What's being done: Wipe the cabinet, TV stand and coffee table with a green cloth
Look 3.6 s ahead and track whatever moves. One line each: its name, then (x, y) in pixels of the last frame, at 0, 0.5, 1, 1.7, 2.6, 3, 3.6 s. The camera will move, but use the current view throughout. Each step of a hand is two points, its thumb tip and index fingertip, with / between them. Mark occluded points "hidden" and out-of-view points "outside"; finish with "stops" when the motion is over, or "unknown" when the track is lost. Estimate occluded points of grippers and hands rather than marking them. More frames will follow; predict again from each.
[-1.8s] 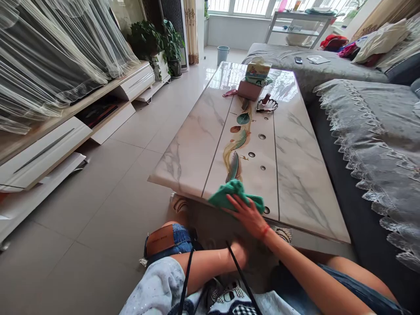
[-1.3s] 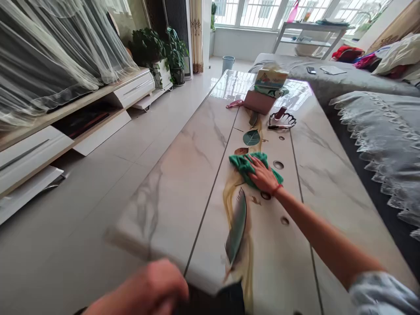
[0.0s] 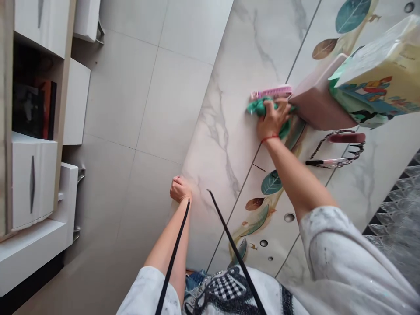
green cloth: (268, 111) (281, 106) (259, 181) (218, 167) (207, 150) (266, 47) (249, 85)
pink and purple wristband: (271, 92) (284, 59) (284, 59) (284, 59) (284, 59) (294, 59) (303, 67)
right hand: (262, 120)/(260, 108) (279, 114)/(277, 98) (254, 185)/(243, 176) (215, 169)/(205, 161) (207, 156)/(193, 155) (262, 56)/(269, 40) (250, 101)/(242, 91)

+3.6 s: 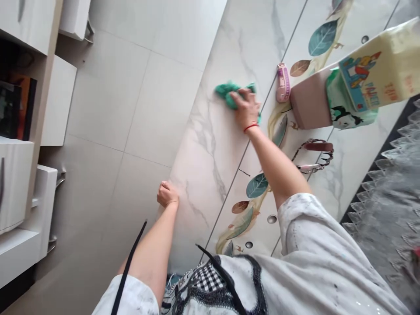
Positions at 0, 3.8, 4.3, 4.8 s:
green cloth: (236, 95) (168, 229) (323, 240) (244, 147)
right hand: (237, 110)/(231, 100) (165, 241)/(154, 238) (303, 228)/(318, 220) (237, 148)/(232, 141)

